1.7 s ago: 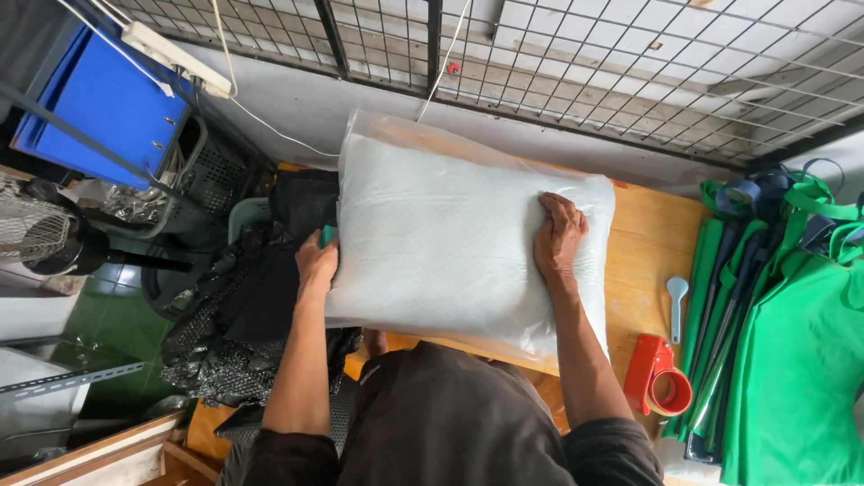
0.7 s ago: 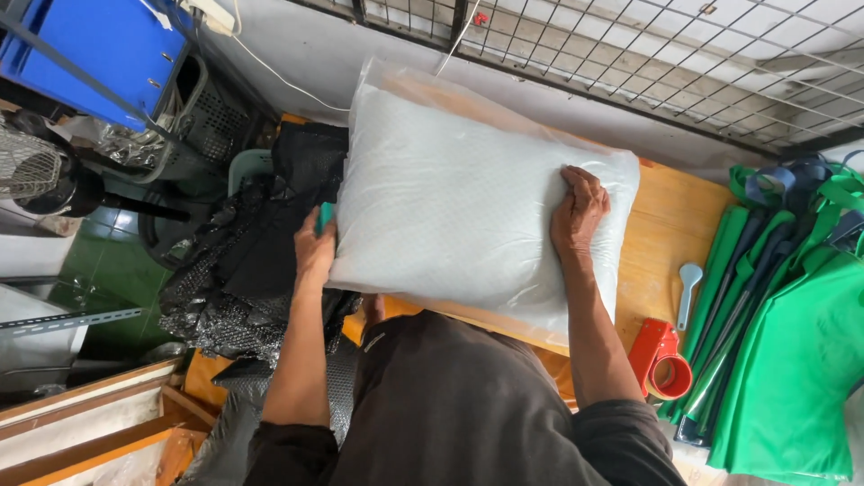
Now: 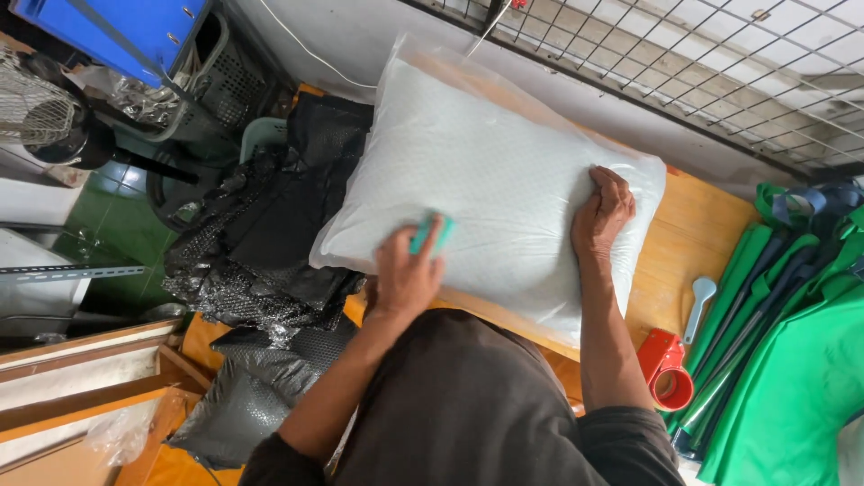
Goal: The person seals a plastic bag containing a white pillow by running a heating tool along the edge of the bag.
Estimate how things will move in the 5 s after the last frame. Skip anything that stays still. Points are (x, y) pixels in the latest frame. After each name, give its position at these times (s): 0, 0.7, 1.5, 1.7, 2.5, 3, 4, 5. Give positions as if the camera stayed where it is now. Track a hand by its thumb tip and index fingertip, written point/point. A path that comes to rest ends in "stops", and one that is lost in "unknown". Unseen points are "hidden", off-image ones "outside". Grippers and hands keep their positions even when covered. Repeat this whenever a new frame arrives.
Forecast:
small teal handheld tool: (431, 236) (523, 313) (313, 216) (497, 259) (487, 159) (467, 114) (456, 87) hidden
left hand: (436, 250)/(439, 218) (512, 319)/(519, 289) (340, 224)/(293, 204) (490, 269)/(501, 243) (487, 180)/(484, 139) (469, 133)/(464, 94) (458, 106)/(450, 80) (510, 80)/(493, 67)
right hand: (601, 193)/(588, 174) (605, 185)/(590, 170) (606, 183)/(593, 169) (606, 187)/(592, 169) (617, 206)/(618, 174) (616, 213)/(624, 180) (605, 217)/(610, 190) (607, 224)/(612, 196)

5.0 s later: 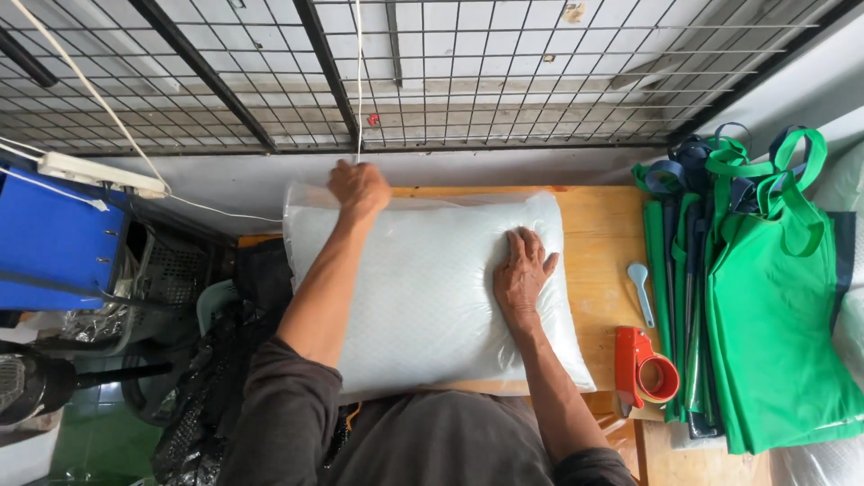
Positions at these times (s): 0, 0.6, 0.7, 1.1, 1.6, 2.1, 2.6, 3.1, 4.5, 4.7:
white pillow in clear plastic bag: (432, 290) (432, 290) (432, 290) (432, 290) (432, 290) (432, 290) (432, 290) (432, 290) (432, 290) (438, 205)
small teal handheld tool: hidden hidden hidden (319, 206) (291, 245) (281, 434) (366, 335) (402, 245) (582, 229) (648, 203)
left hand: (383, 182)/(367, 176) (311, 208)/(311, 210) (286, 217)/(283, 219) (318, 212)/(307, 196) (294, 251)/(281, 245) (285, 432)/(273, 428) (395, 344)/(365, 307) (433, 323)/(380, 255) (312, 228)/(302, 245) (249, 215)/(269, 195)
right hand: (515, 260)/(508, 236) (512, 261)/(506, 239) (513, 261)/(506, 239) (514, 259)/(507, 238) (515, 261)/(507, 240) (513, 258)/(507, 237) (374, 367)/(352, 331) (401, 220)/(394, 212) (571, 223)/(582, 237) (633, 205)/(624, 198)

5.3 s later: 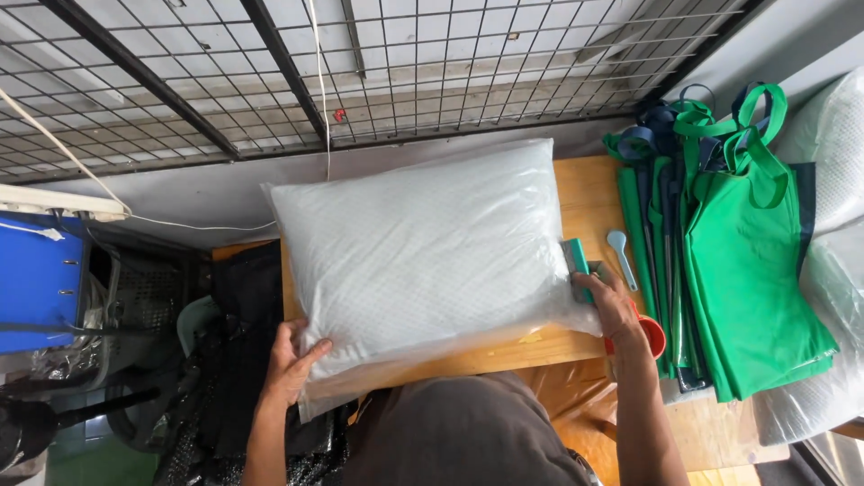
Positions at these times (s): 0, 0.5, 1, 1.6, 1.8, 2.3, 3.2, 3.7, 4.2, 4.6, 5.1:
small teal handheld tool: (578, 266) (457, 232) (527, 209) (557, 223) (582, 217) (434, 193) (393, 192) (401, 154) (551, 141) (547, 225) (566, 341)
left hand: (329, 344)/(309, 322) (428, 291)/(378, 209) (437, 279)/(401, 216) (434, 280)/(399, 218) (420, 263)/(393, 217) (422, 267)/(382, 222) (424, 269)/(388, 223) (427, 273)/(391, 227) stops
right hand: (577, 277)/(579, 284) (453, 256)/(474, 234) (519, 225)/(531, 200) (551, 234)/(560, 219) (570, 226)/(585, 212) (442, 214)/(432, 193) (406, 215)/(395, 192) (414, 177)/(406, 165) (551, 154)/(565, 136) (549, 244)/(549, 213) (569, 356)/(559, 320)

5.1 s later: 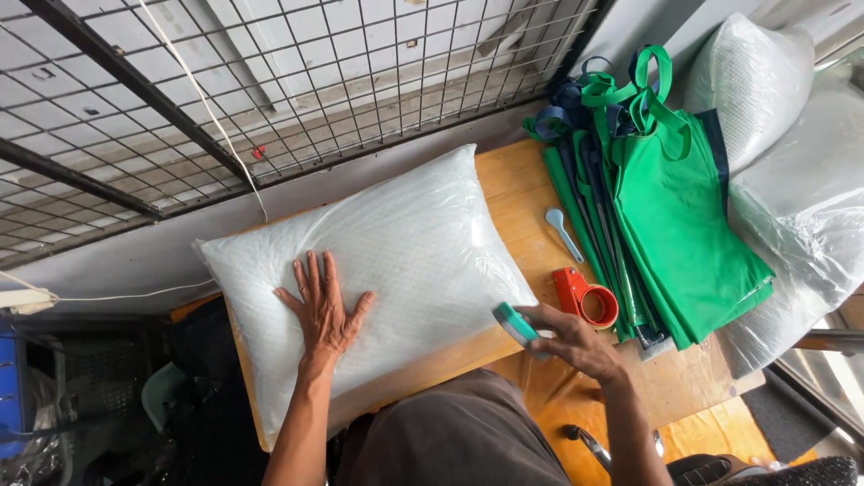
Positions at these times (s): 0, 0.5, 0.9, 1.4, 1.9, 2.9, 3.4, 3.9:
small teal handheld tool: (518, 328) (406, 270) (531, 250) (375, 324) (456, 310) (531, 324) (417, 300) (544, 203)
left hand: (370, 296)/(328, 256) (354, 298)/(345, 260) (360, 293)/(347, 257) (356, 292)/(345, 256) (381, 312)/(342, 257) stops
right hand: (523, 343)/(509, 309) (415, 287)/(401, 266) (521, 263)/(543, 241) (376, 343)/(388, 315) (441, 327)/(462, 310) (512, 330)/(536, 326) (423, 321)/(421, 293) (534, 224)/(552, 193)

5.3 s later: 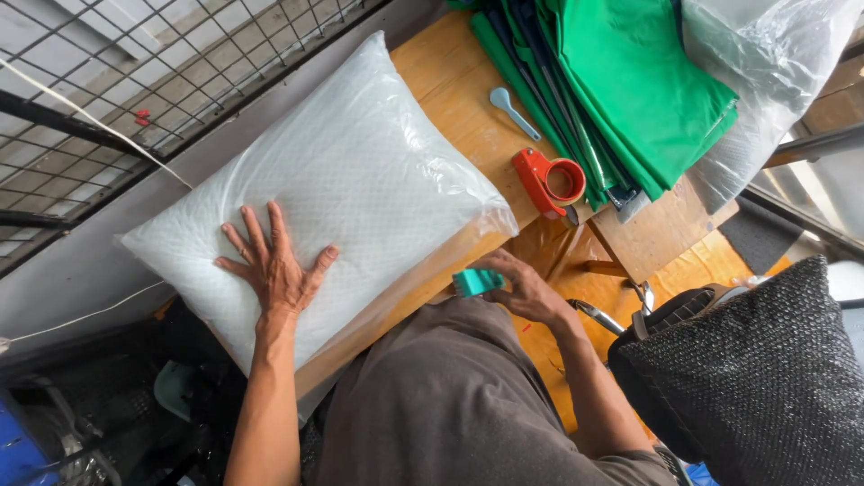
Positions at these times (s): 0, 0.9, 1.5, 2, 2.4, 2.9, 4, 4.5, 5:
small teal handheld tool: (479, 281) (501, 222) (354, 272) (310, 225) (329, 196) (218, 305) (208, 341) (295, 238) (207, 341)
left hand: (336, 250)/(272, 204) (336, 251)/(271, 205) (276, 256)/(243, 235) (338, 211)/(278, 213) (341, 205)/(322, 179) (223, 298)/(206, 297) (227, 331)/(202, 337) (316, 244)/(289, 232) (233, 327)/(205, 337)
right hand: (481, 290)/(471, 262) (480, 231)/(505, 217) (349, 302)/(365, 260) (355, 242)/(341, 235) (360, 157)/(355, 138) (358, 160)/(358, 144) (362, 151)/(354, 145) stops

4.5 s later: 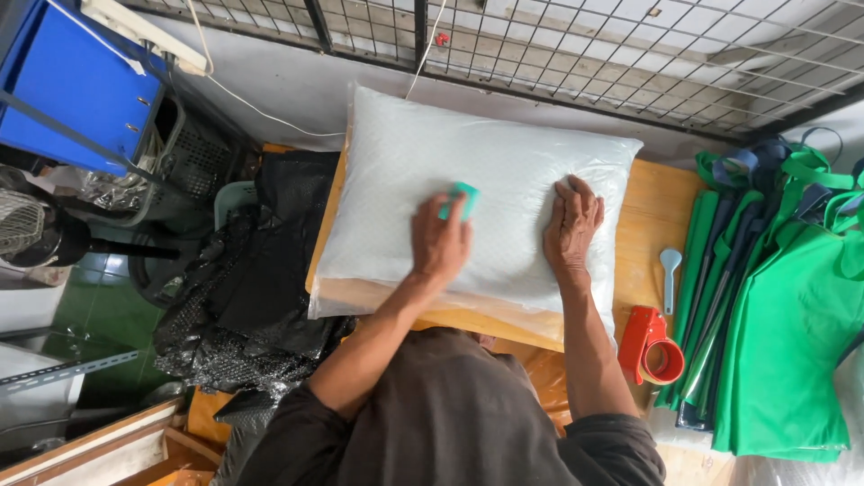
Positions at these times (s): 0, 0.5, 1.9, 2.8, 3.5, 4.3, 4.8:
small teal handheld tool: (459, 203) (332, 203) (445, 259) (425, 281) (451, 183) (348, 157) (332, 185)
left hand: (463, 220)/(463, 195) (355, 212)/(335, 199) (447, 276)/(443, 264) (430, 287)/(416, 269) (458, 196)/(444, 175) (351, 161)/(338, 159) (336, 186)/(325, 185)
right hand: (558, 199)/(555, 189) (558, 197)/(555, 189) (559, 195)/(555, 187) (559, 194)/(555, 186) (569, 201)/(567, 186) (573, 201)/(589, 185) (563, 241)/(616, 242)

